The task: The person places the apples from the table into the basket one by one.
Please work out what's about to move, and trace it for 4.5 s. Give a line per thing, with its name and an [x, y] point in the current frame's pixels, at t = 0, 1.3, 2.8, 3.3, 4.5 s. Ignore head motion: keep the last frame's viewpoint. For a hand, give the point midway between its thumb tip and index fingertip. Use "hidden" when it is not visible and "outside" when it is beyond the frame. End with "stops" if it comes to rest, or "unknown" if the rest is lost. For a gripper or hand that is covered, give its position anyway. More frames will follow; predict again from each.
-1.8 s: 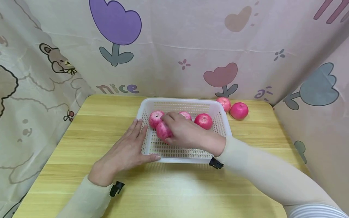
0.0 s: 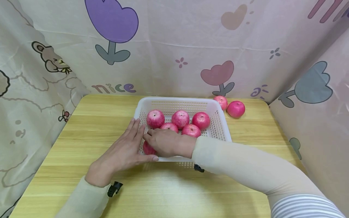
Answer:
right hand: [143, 147] [146, 144] [230, 95] [235, 98] [230, 105]

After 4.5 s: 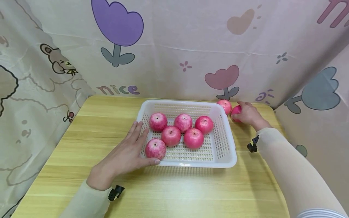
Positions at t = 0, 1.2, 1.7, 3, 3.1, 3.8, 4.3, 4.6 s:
deep pink apple: [238, 113] [239, 113] [242, 113] [245, 113] [244, 112] [206, 123] [186, 139] [181, 144]
right hand: [234, 109] [235, 110] [239, 110] [241, 109] [239, 108] [201, 121] [179, 139] [175, 144]

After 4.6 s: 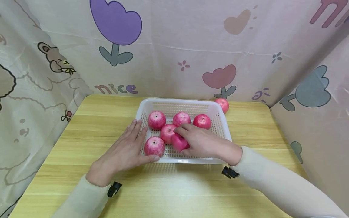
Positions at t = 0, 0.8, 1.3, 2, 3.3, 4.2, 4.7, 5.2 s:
deep pink apple: [180, 142] [179, 148] stops
right hand: [174, 142] [171, 150] [171, 151] [171, 151] [171, 151] [186, 137] [203, 124] [219, 108]

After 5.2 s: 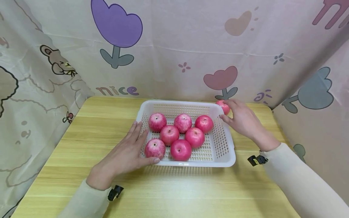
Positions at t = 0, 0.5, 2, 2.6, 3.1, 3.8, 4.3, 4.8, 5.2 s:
light coral-red apple: [223, 108] [223, 108] [221, 107] [228, 108] [235, 108] [233, 111] [218, 130] [213, 144] [211, 149]
right hand: [220, 110] [229, 102] [216, 105] [223, 106] [232, 105] [229, 109] [212, 130] [206, 146] [205, 149]

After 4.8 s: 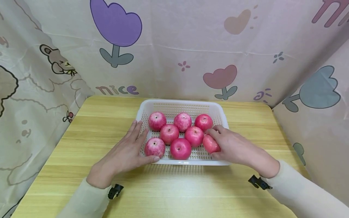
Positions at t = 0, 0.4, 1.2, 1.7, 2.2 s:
light coral-red apple: [212, 143] [210, 148] [208, 150] stops
right hand: [206, 145] [204, 147] stops

